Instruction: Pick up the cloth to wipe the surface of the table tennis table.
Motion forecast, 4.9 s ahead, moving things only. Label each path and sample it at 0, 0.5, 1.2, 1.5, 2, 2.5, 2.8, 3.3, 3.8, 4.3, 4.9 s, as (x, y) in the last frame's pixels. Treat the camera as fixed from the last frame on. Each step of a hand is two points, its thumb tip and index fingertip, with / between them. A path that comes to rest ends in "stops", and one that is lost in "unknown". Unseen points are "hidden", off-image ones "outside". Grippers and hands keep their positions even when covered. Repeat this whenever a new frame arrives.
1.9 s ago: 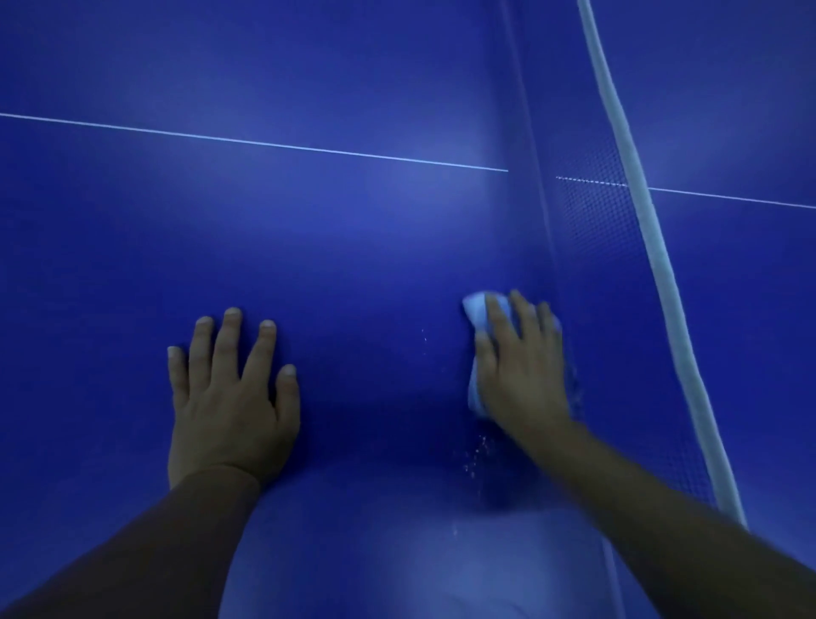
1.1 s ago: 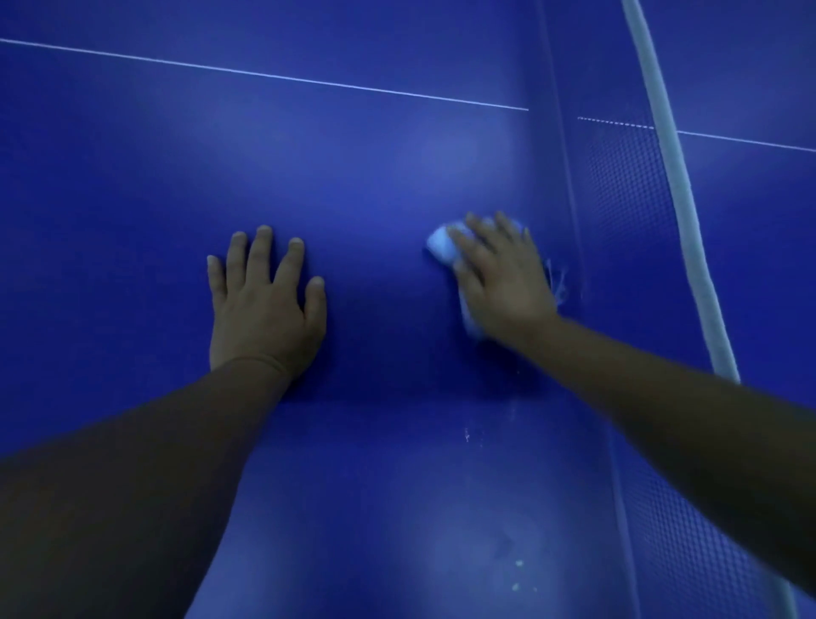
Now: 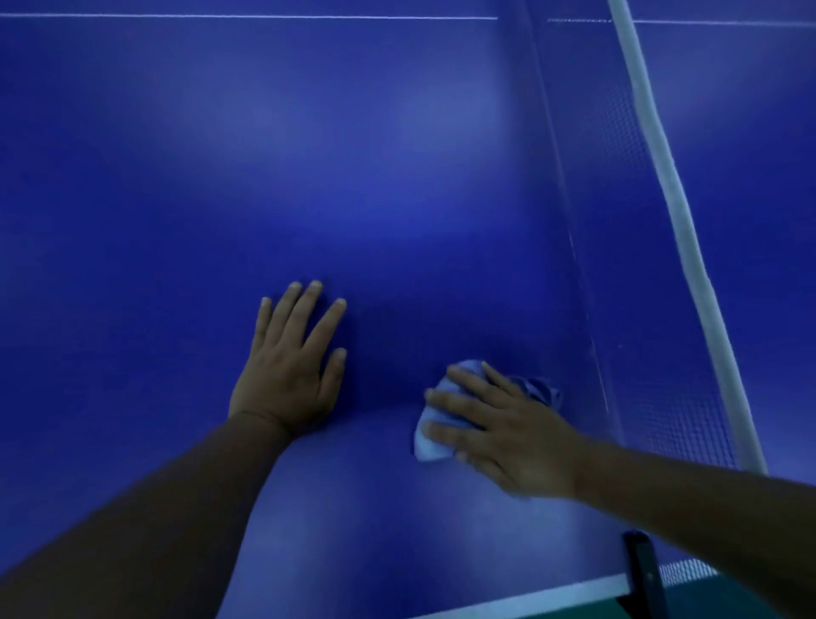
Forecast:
light blue cloth: (474, 412) (513, 354) (542, 351) (512, 373) (493, 471) (516, 516) (436, 577) (407, 563) (450, 337) (483, 397) (508, 326)
right hand: (450, 439)/(423, 415) (489, 334)/(497, 307) (545, 331)/(570, 316) (504, 366)/(525, 330) (479, 455)/(502, 423) (524, 479)/(536, 465) (404, 564)/(416, 529) (383, 550)/(391, 508) (434, 311)/(457, 281) (481, 379)/(504, 349) (501, 304)/(525, 286)

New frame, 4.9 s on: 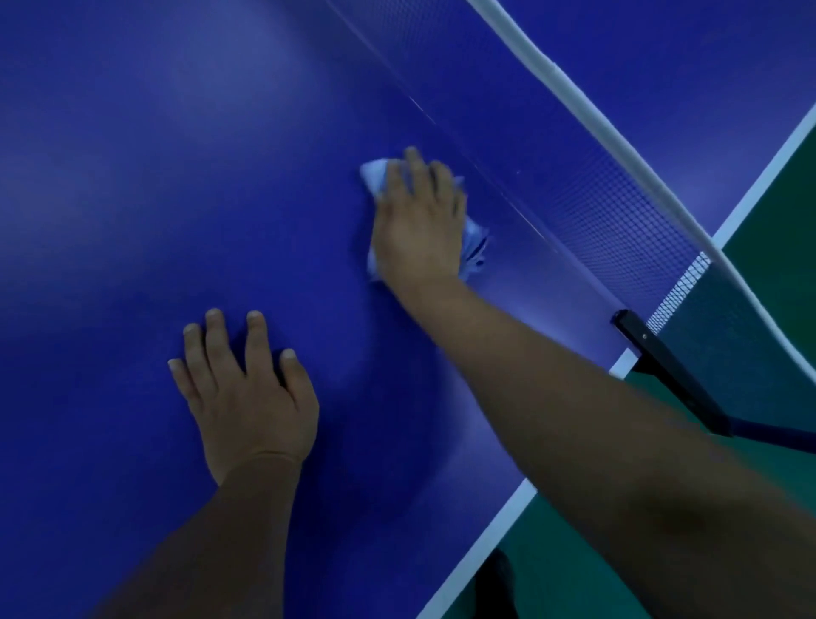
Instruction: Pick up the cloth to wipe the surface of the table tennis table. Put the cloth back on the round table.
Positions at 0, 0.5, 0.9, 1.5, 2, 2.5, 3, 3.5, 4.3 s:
light blue cloth: (414, 223) (525, 295) (632, 416) (424, 395) (478, 453) (624, 452) outside outside outside
left hand: (279, 352)/(241, 317) (294, 358)/(243, 321) (332, 437)/(303, 389) (348, 484)/(323, 433) (352, 501)/(335, 451) (517, 568)/(503, 513) (744, 566)/(737, 517) outside outside
right hand: (394, 206)/(404, 175) (509, 276)/(520, 251) (654, 395)/(649, 378) (390, 398)/(384, 373) (447, 436)/(451, 415) (633, 440)/(635, 414) outside outside outside

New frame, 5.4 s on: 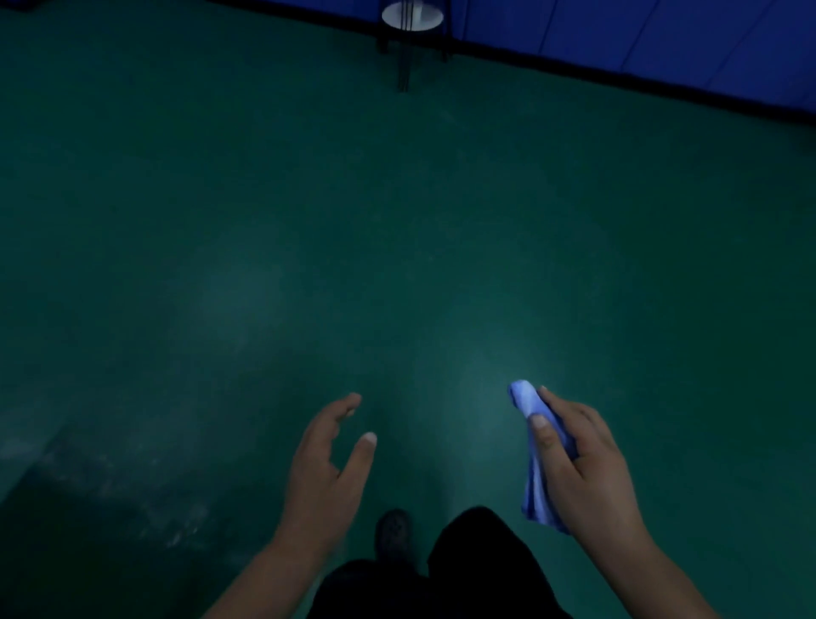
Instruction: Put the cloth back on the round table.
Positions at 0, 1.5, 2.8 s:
light blue cloth: (543, 451) outside outside
left hand: (367, 437)/(358, 404) outside outside
right hand: (538, 423)/(533, 395) outside outside

